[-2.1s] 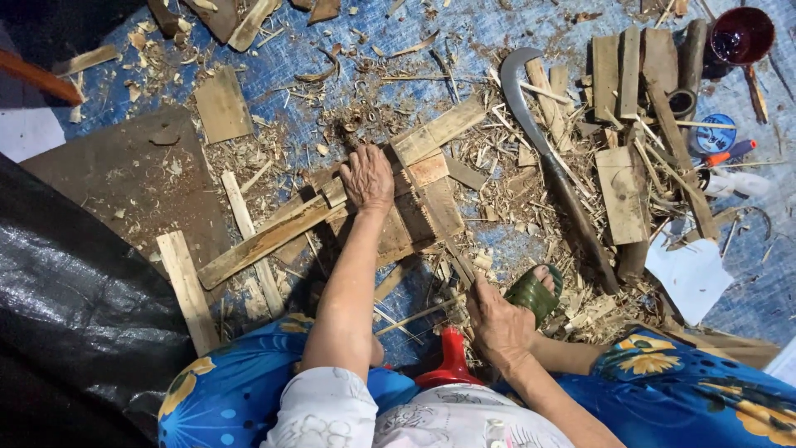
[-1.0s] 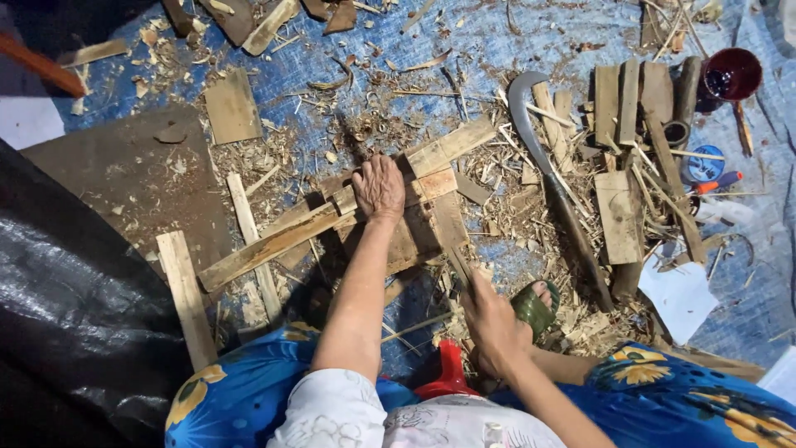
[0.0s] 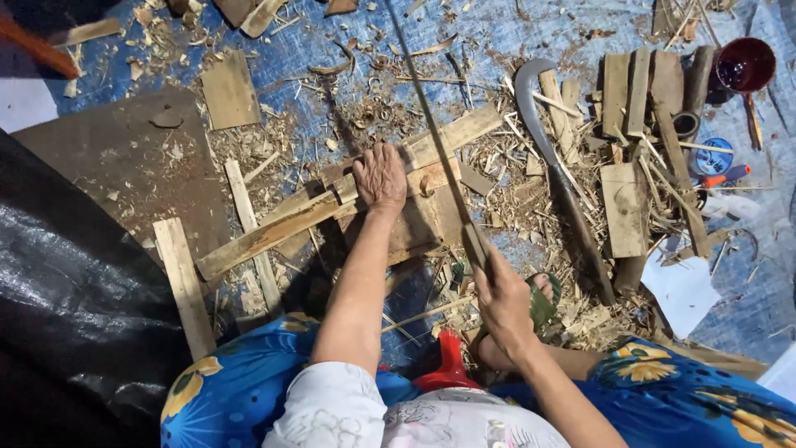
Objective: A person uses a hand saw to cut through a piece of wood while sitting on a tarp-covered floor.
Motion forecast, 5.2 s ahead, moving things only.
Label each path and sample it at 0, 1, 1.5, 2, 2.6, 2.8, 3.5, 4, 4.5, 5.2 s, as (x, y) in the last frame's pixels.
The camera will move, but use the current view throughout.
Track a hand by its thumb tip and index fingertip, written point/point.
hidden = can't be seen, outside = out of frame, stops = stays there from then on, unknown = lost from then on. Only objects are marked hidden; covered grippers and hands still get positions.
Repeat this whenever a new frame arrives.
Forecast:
hand saw with wooden handle: (442, 156) (519, 247) (524, 307) (567, 270) (438, 227) (440, 226) (434, 195) (425, 170) (423, 159) (446, 218)
left hand: (398, 155)/(392, 158) (404, 152)/(390, 155) (408, 148)/(391, 158) (401, 148)/(390, 156) (393, 149)/(388, 152) (396, 148)/(390, 153) (401, 152)/(392, 140) (403, 152)/(392, 139) (400, 153)/(392, 148) (401, 153)/(395, 159)
right hand: (473, 265)/(480, 236) (574, 356)/(586, 319) (615, 416)/(619, 387) (621, 409)/(635, 373) (476, 296)/(484, 273) (482, 296)/(488, 268) (460, 264)/(469, 236) (452, 252)/(463, 218) (452, 245)/(460, 217) (476, 310)/(486, 286)

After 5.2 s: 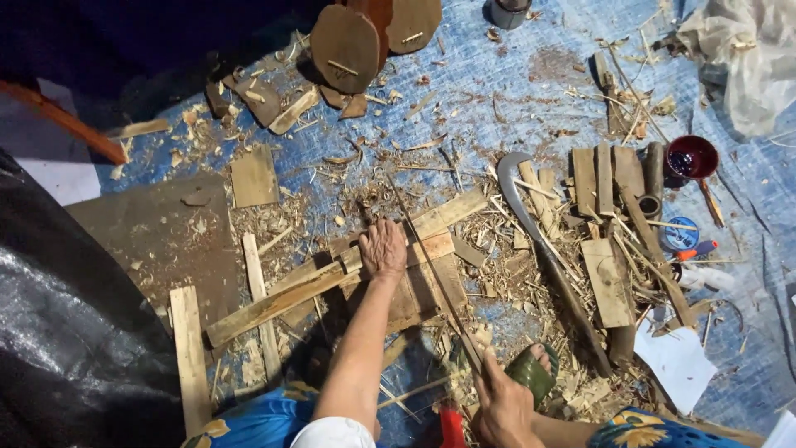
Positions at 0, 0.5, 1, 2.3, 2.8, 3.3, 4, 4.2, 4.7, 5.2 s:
hand saw with wooden handle: (442, 286) (438, 275) (442, 280) (428, 245) (423, 245) (426, 243) (435, 260) (416, 215) (499, 244) (441, 259)
long notched wooden plank: (350, 264) (353, 260) (353, 260) (355, 255) (352, 257) (353, 257) (353, 257) (356, 254) stops
left hand: (398, 227)/(393, 233) (401, 225)/(386, 213) (403, 224)/(394, 227) (404, 220)/(392, 211) (398, 225)/(389, 215) (401, 222)/(389, 211) (404, 223)/(398, 228) (401, 216)/(394, 221) (390, 225)/(382, 223) (385, 224)/(377, 227)
right hand: (475, 378)/(483, 353) (483, 374)/(486, 340) (477, 376)/(484, 344) (459, 322)/(466, 280) (452, 315)/(459, 276) (458, 321)/(463, 309) (464, 350)/(470, 330) (439, 282)/(447, 274) (509, 327)/(511, 312) (477, 348)/(477, 322)

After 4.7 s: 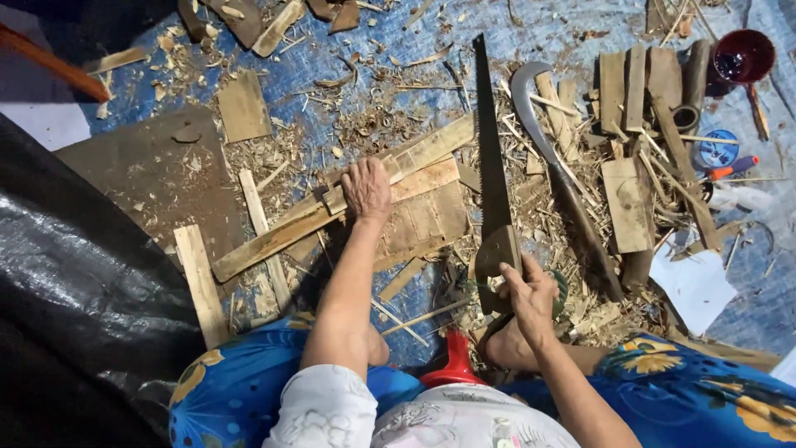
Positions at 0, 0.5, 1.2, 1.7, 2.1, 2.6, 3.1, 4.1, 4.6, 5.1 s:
hand saw with wooden handle: (494, 180) (432, 198) (420, 224) (410, 194) (402, 177) (398, 174) (409, 192) (420, 223) (458, 179) (429, 214)
left hand: (383, 166)/(375, 165) (378, 165)/(370, 169) (374, 168)/(370, 174) (388, 173)/(378, 164) (386, 172)/(377, 165) (382, 170)/(378, 176) (380, 172)/(376, 177) (380, 174)/(373, 179) (378, 172)/(371, 175) (369, 173)/(361, 176)
right hand: (502, 266)/(506, 250) (469, 287)/(470, 261) (457, 302)/(461, 272) (443, 277)/(448, 251) (439, 252)/(443, 223) (428, 249)/(436, 222) (441, 264)/(444, 235) (452, 301)/(458, 273) (472, 264)/(478, 250) (469, 295)/(475, 264)

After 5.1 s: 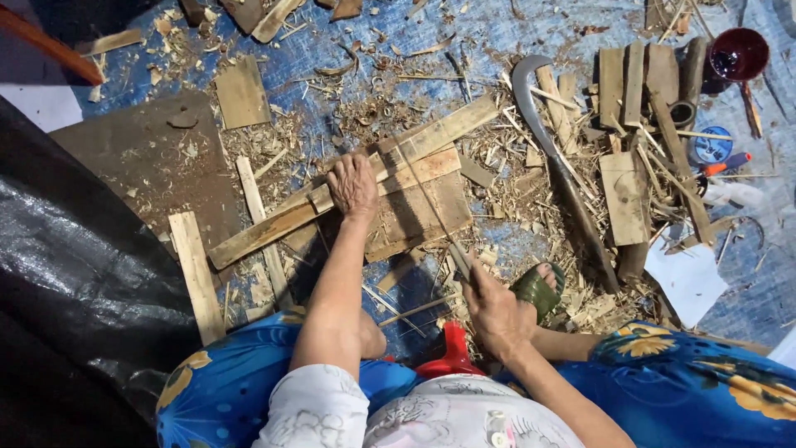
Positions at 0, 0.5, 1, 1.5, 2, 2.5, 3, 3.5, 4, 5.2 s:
hand saw with wooden handle: (428, 202) (408, 213) (396, 195) (400, 197) (424, 159) (456, 170) (462, 166) (427, 205) (428, 209) (436, 213)
long notched wooden plank: (354, 180) (355, 182) (355, 185) (357, 183) (357, 182) (359, 175) (369, 167) (369, 164) (370, 166) (365, 172)
left hand: (369, 159)/(361, 162) (369, 162)/(362, 165) (368, 161)/(363, 168) (369, 159)/(364, 166) (370, 160)/(363, 165) (382, 184)/(369, 164) (410, 172)/(382, 149) (389, 151)/(378, 142) (381, 144)/(374, 148) (391, 147)/(381, 142)
right hand: (466, 283)/(473, 252) (453, 294)/(457, 268) (431, 272)/(436, 246) (438, 281)/(444, 253) (441, 246)/(445, 228) (471, 259)/(479, 235) (472, 257)/(484, 228) (455, 272)/(461, 239) (463, 287)/(469, 254) (470, 304)/(480, 274)

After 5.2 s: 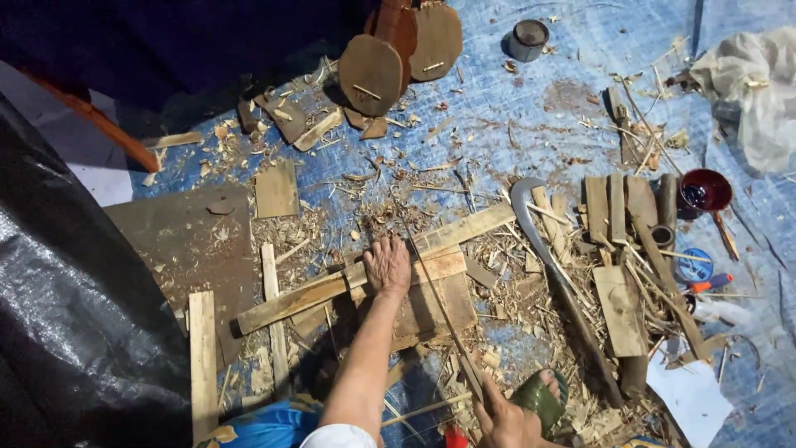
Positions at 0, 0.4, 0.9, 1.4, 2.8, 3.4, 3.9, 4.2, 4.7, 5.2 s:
hand saw with wooden handle: (443, 309) (435, 294) (432, 286) (433, 295) (433, 298) (435, 290) (428, 280) (435, 295) (432, 289) (429, 285)
right hand: (477, 404)/(486, 373) (471, 391)/(475, 353) (460, 385)/(467, 355) (475, 401)/(481, 369) (477, 391)/(478, 355) (466, 371)/(467, 341) (461, 369)/(462, 344) (468, 386)/(470, 356) (464, 383)/(474, 349) (463, 380)/(467, 341)

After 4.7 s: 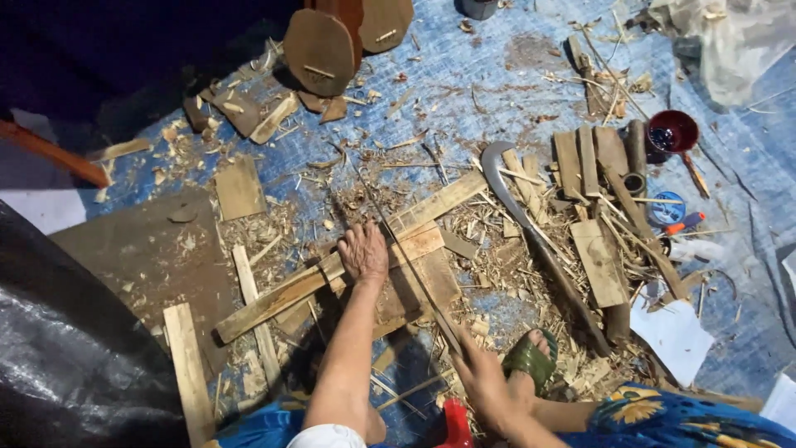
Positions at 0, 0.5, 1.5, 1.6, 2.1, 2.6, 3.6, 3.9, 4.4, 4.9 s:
hand saw with wooden handle: (413, 270) (409, 267) (413, 270) (427, 294) (433, 297) (442, 275) (418, 299) (416, 296) (401, 282) (398, 275)
left hand: (377, 229)/(368, 223) (375, 231)/(368, 230) (378, 231)/(368, 222) (380, 228)/(369, 224) (377, 226)/(370, 229) (364, 235)/(356, 239) stops
right hand: (454, 360)/(461, 325) (452, 358)/(453, 319) (460, 360)/(459, 326) (480, 390)/(477, 354) (483, 392)/(487, 361) (479, 365)/(486, 338) (463, 384)/(459, 344) (467, 386)/(460, 344) (442, 359)/(441, 324) (439, 354)/(441, 318)

